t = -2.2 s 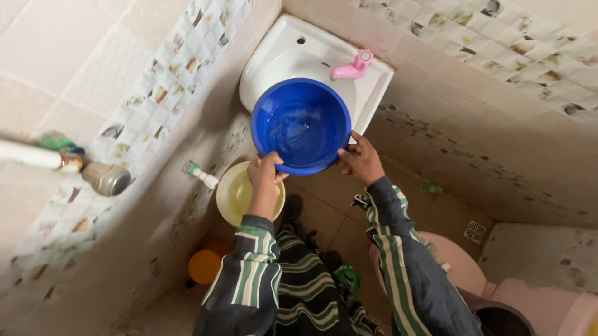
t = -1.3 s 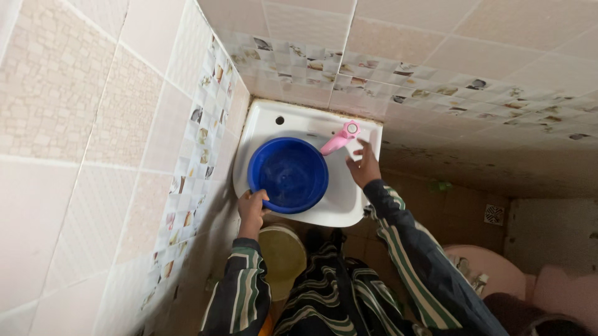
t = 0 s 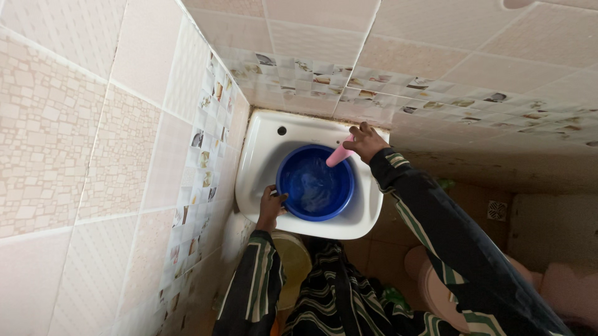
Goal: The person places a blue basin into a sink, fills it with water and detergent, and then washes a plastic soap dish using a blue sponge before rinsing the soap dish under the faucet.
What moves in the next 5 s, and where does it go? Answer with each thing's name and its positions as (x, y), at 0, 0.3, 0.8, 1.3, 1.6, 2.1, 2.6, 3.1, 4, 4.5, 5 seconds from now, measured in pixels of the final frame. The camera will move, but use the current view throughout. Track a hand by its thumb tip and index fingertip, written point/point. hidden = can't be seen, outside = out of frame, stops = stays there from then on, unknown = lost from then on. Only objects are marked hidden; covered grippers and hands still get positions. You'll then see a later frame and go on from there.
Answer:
dark blue plastic basin: (316, 183) (316, 181) (316, 180) (316, 178) (314, 178) (314, 178) (313, 179) (314, 179) (311, 175) (312, 175) (306, 171)
right hand: (359, 147)/(347, 146) (354, 146)/(346, 145) (354, 145)/(346, 142) (356, 149)/(348, 131) (355, 145)/(351, 127) (362, 145)/(349, 129) (361, 146)/(346, 133) (356, 145)/(347, 133) (359, 143)/(343, 129) (352, 142)/(347, 129) (338, 132)/(361, 117)

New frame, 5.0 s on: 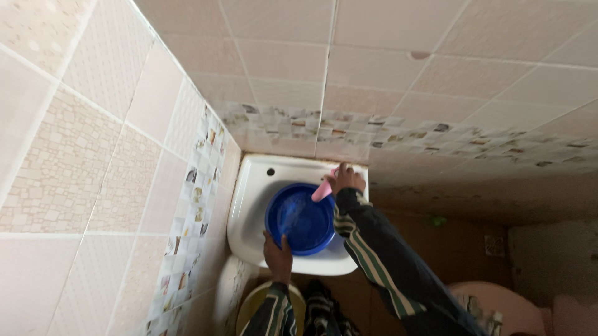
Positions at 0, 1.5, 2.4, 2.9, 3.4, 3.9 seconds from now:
dark blue plastic basin: (302, 219) (288, 210) stops
pink faucet knob: (340, 175) (360, 192) stops
left hand: (284, 235)/(264, 229) (301, 241)/(269, 241) (385, 261)/(361, 238) outside/(479, 320) outside outside
right hand: (323, 178)/(343, 163) (384, 277)/(405, 256) (407, 268)/(442, 255) outside outside outside

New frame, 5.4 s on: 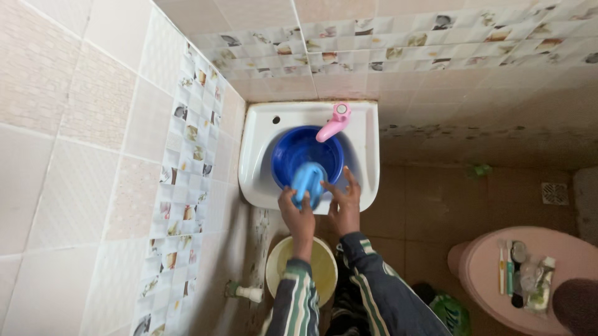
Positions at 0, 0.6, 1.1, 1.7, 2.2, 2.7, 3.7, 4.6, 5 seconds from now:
green Viva detergent bag: (450, 314) (450, 314) (450, 314) (450, 314) (434, 311) (467, 332) (343, 226) (266, 236) (253, 228)
left hand: (307, 193)/(295, 191) (374, 219)/(356, 197) outside/(483, 327) outside/(471, 328) (440, 335)/(443, 309) (452, 318)/(460, 283) (315, 264)/(255, 247) (242, 257)/(245, 251) (224, 226)/(220, 222)
right hand: (339, 201)/(324, 184) (382, 232)/(394, 221) outside outside (435, 335)/(433, 329) outside (367, 219)/(362, 225) (316, 203)/(319, 196) (292, 226)/(285, 227)

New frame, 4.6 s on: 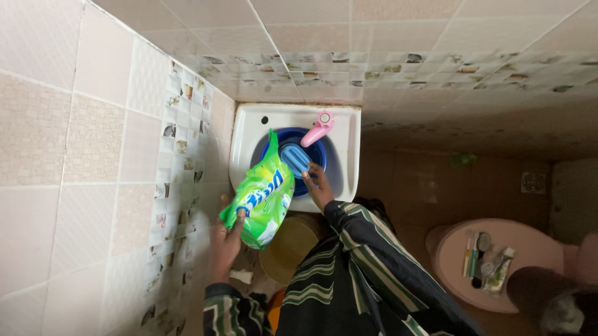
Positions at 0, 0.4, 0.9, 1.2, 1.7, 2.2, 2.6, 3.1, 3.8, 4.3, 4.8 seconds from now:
green Viva detergent bag: (262, 198) (251, 190) (254, 201) (258, 191) (259, 195) (253, 196) (254, 196) (255, 194) (247, 193) (253, 188) (274, 184)
left hand: (242, 213)/(245, 208) (228, 187)/(224, 183) (231, 180)/(222, 174) (238, 174)/(230, 166) (237, 172)/(231, 166) (233, 173)/(227, 168) (236, 176)/(230, 168) (235, 173)/(230, 165) (219, 188)/(213, 178) (220, 191)/(213, 184) (236, 211)/(234, 207)
right hand: (305, 174)/(308, 168) (283, 191)/(278, 191) (279, 203)/(281, 212) (285, 201)/(285, 210) (283, 203)/(280, 216) (281, 200)/(278, 214) (282, 198)/(281, 213) (287, 195)/(280, 212) (280, 196)/(280, 203) (286, 195)/(284, 197) (304, 177)/(304, 171)

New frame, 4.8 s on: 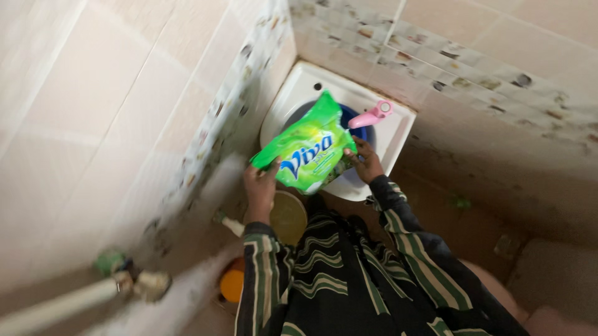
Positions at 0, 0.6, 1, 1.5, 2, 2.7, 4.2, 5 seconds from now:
green Viva detergent bag: (307, 149) (314, 194) (254, 308) (211, 335) (231, 307) stops
left hand: (278, 161)/(276, 156) (289, 240)/(282, 233) outside outside (217, 327)/(200, 333) (278, 305)/(249, 298) (321, 197)/(299, 182) (290, 153)/(267, 136)
right hand: (345, 153)/(345, 148) (328, 184)/(327, 183) (263, 286)/(258, 279) (208, 320)/(207, 312) (229, 306)/(216, 292) (286, 293)/(280, 272) (346, 187)/(349, 172) (365, 189)/(400, 173)

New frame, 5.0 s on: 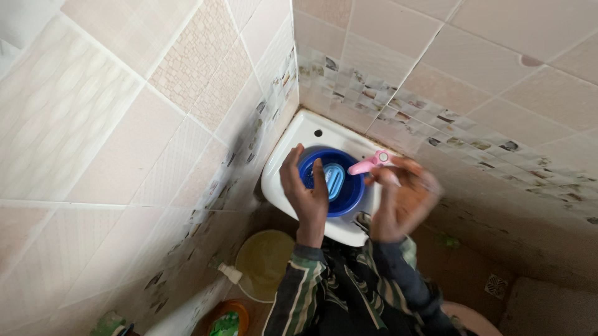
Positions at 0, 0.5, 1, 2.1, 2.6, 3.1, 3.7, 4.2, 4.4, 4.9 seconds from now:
light blue scrub brush: (332, 181) (332, 181) (329, 179) (321, 174) (320, 161) stops
left hand: (318, 157)/(301, 143) (308, 179)/(296, 167) (305, 190)/(294, 178) (317, 194)/(311, 189) (326, 195)/(322, 197) (326, 189)/(321, 190) (361, 237)/(355, 239) (357, 256)/(354, 262) (354, 243)/(351, 249) (374, 253)/(374, 253)
right hand: (387, 179)/(414, 165) (339, 179)/(349, 171) (324, 202)/(336, 173) (325, 196)/(329, 200) (337, 193)/(347, 189) (338, 189)/(348, 184) (349, 177)/(352, 176) (346, 174)/(348, 172) (345, 168)/(345, 167) (336, 169)/(334, 170)

